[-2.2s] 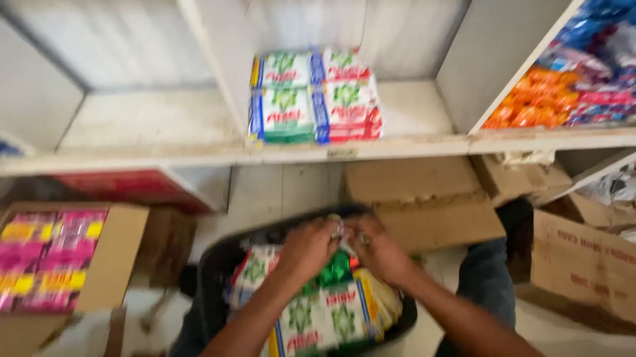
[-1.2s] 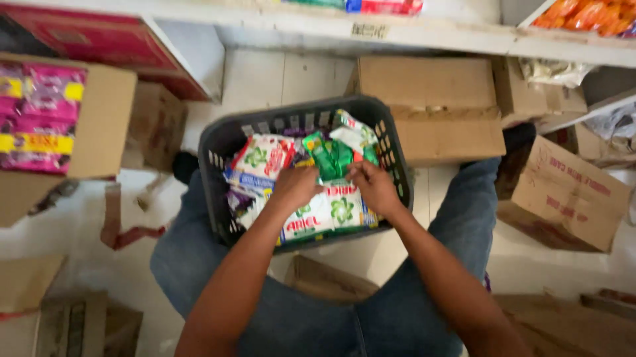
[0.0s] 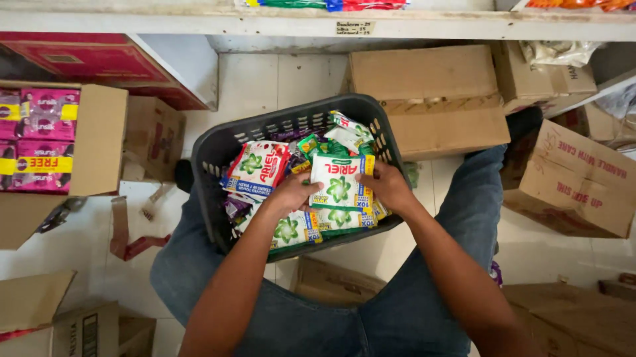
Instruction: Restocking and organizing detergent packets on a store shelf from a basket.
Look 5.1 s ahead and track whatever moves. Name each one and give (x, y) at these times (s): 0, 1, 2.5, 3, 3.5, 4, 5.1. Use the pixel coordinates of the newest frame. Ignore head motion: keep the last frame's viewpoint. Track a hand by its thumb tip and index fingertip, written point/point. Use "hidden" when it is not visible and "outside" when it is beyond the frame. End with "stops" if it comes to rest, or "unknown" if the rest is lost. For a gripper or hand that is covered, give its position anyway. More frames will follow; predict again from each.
green and white Ariel detergent packet: (341, 181) (333, 152) outside outside outside outside outside
left hand: (324, 184)/(325, 183) (317, 161)/(318, 147) outside outside outside (298, 98)/(295, 83) (344, 203)/(336, 186)
right hand: (357, 174)/(356, 171) (355, 136)/(349, 132) outside outside outside (321, 100)/(320, 89) (349, 188)/(348, 174)

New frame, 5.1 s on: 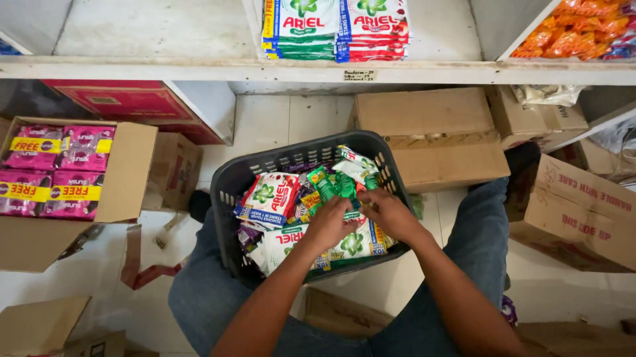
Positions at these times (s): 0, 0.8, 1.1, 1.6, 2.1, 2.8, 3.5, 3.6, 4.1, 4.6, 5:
green and white Ariel detergent packet: (353, 238) (360, 225) (353, 214) (346, 205) (348, 177) outside outside outside outside stops
green and white Ariel detergent packet: hidden hidden (354, 246) (354, 246) (354, 246) (354, 246) (354, 246) (354, 246) (354, 246) (354, 246) (356, 231)
left hand: (358, 225)/(350, 209) (340, 209)/(340, 211) (331, 207)/(331, 211) (325, 205)/(325, 210) (321, 175)/(317, 175) outside outside outside (349, 169)/(342, 162) (334, 207)/(328, 203) (341, 202)/(337, 198)
right hand: (362, 210)/(361, 198) (356, 210)/(360, 185) (362, 201)/(366, 191) (364, 198)/(365, 197) (371, 167)/(373, 157) outside outside outside (365, 175)/(359, 178) (365, 207)/(361, 209) (362, 199)/(358, 200)

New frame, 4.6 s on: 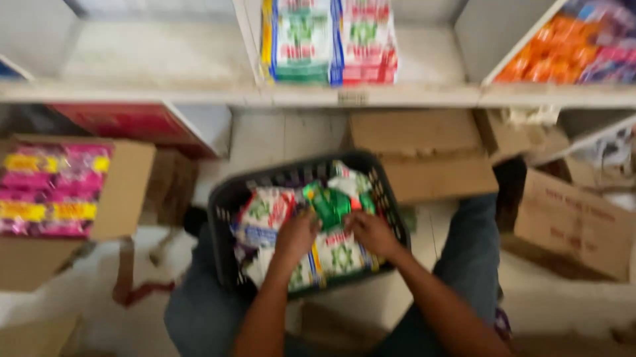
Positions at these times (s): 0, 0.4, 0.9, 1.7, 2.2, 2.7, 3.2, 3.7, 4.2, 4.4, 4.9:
green and white Ariel detergent packet: (342, 254) (339, 242) (340, 246) (348, 237) (344, 234) (344, 218) (321, 71) (289, 18) (295, 26) stops
left hand: (320, 224)/(315, 219) (327, 218)/(324, 214) (339, 233)/(336, 223) (337, 223)/(340, 224) (327, 229)/(329, 231) (323, 218)/(321, 219) (282, 75)/(276, 59) (283, 41)/(280, 22) (271, 37)/(271, 29) (278, 36)/(281, 27) (320, 177)/(316, 174)
right hand: (350, 223)/(347, 225) (347, 216)/(343, 216) (358, 208)/(355, 201) (354, 215)/(358, 195) (355, 219)/(362, 201) (358, 206)/(358, 207) (350, 51)/(364, 27) (306, 30)/outside (308, 59)/(302, 19) (308, 61)/(301, 21) (335, 191)/(336, 182)

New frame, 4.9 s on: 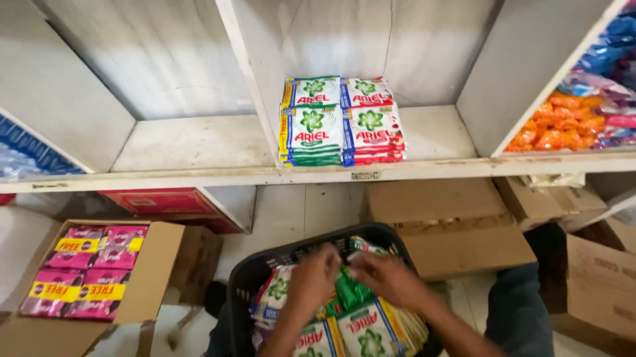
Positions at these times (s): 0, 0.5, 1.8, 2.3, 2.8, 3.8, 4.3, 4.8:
green and white Ariel detergent packet: (368, 334) (368, 334) (362, 299) (362, 289) (360, 281) (351, 190) (325, 89) (323, 90)
left hand: (338, 261)/(335, 258) (349, 312)/(347, 306) (354, 300)/(356, 293) (348, 294)/(354, 287) (347, 291)/(346, 285) (325, 197)/(319, 182) (307, 83)/(305, 80) (300, 92)/(295, 86)
right hand: (353, 275)/(353, 265) (379, 296)/(377, 299) (370, 293)/(377, 280) (374, 289)/(379, 275) (384, 278)/(391, 255) (384, 189)/(382, 188) (342, 89)/(342, 83) (335, 92)/(335, 85)

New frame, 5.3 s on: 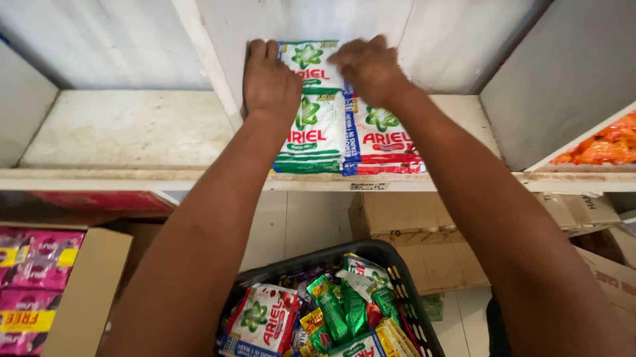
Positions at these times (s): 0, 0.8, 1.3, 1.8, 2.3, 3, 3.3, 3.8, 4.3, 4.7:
green and white Ariel detergent packet: (360, 348) (360, 348) outside (348, 323) (355, 330) (353, 323) (353, 313) (344, 236) (311, 108) (308, 105)
left hand: (283, 89)/(275, 83) outside/(349, 343) outside/(359, 348) (338, 341)/(337, 323) (336, 342)/(334, 326) (329, 337)/(332, 330) (331, 338)/(330, 323) (300, 274)/(305, 258) (274, 113)/(274, 115) (288, 118)/(287, 109)
right hand: (338, 70)/(329, 61) (381, 336)/(374, 325) (373, 333)/(371, 324) (372, 323)/(374, 305) (368, 344)/(370, 317) (370, 350)/(370, 322) (378, 329)/(382, 305) (380, 247)/(378, 226) (333, 104)/(341, 84) (317, 157)/(315, 99)

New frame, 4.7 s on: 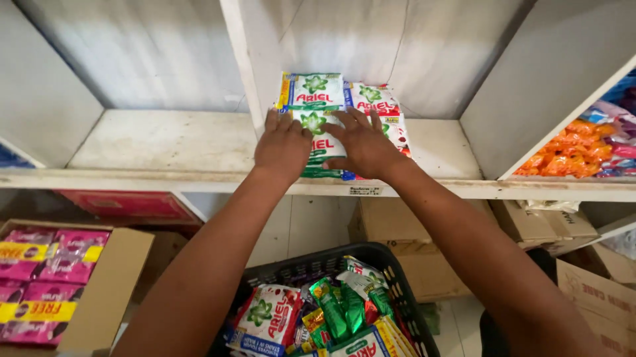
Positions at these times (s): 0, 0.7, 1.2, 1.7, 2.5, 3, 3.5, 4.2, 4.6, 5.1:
green and white Ariel detergent packet: (316, 134) (313, 134) (306, 126) stops
green and white Ariel detergent packet: (362, 347) (362, 347) (362, 347) (362, 347) (361, 335) (353, 322) (355, 334) (350, 316) stops
left hand: (303, 141)/(301, 135) (302, 137)/(304, 135) (311, 231)/(312, 218) (340, 342)/(335, 326) (351, 326)/(344, 321) (340, 314)/(339, 310) (346, 323)/(344, 328) (332, 315)/(332, 314) (331, 327)/(309, 296) (325, 325)/(323, 312)
right hand: (324, 169)/(323, 127) (322, 166)/(322, 125) (359, 188)/(357, 173) (374, 315)/(371, 313) (366, 307)/(369, 304) (365, 319)/(367, 302) (364, 332)/(364, 321) (369, 318)/(376, 283) (373, 314)/(372, 294) (373, 315)/(370, 303)

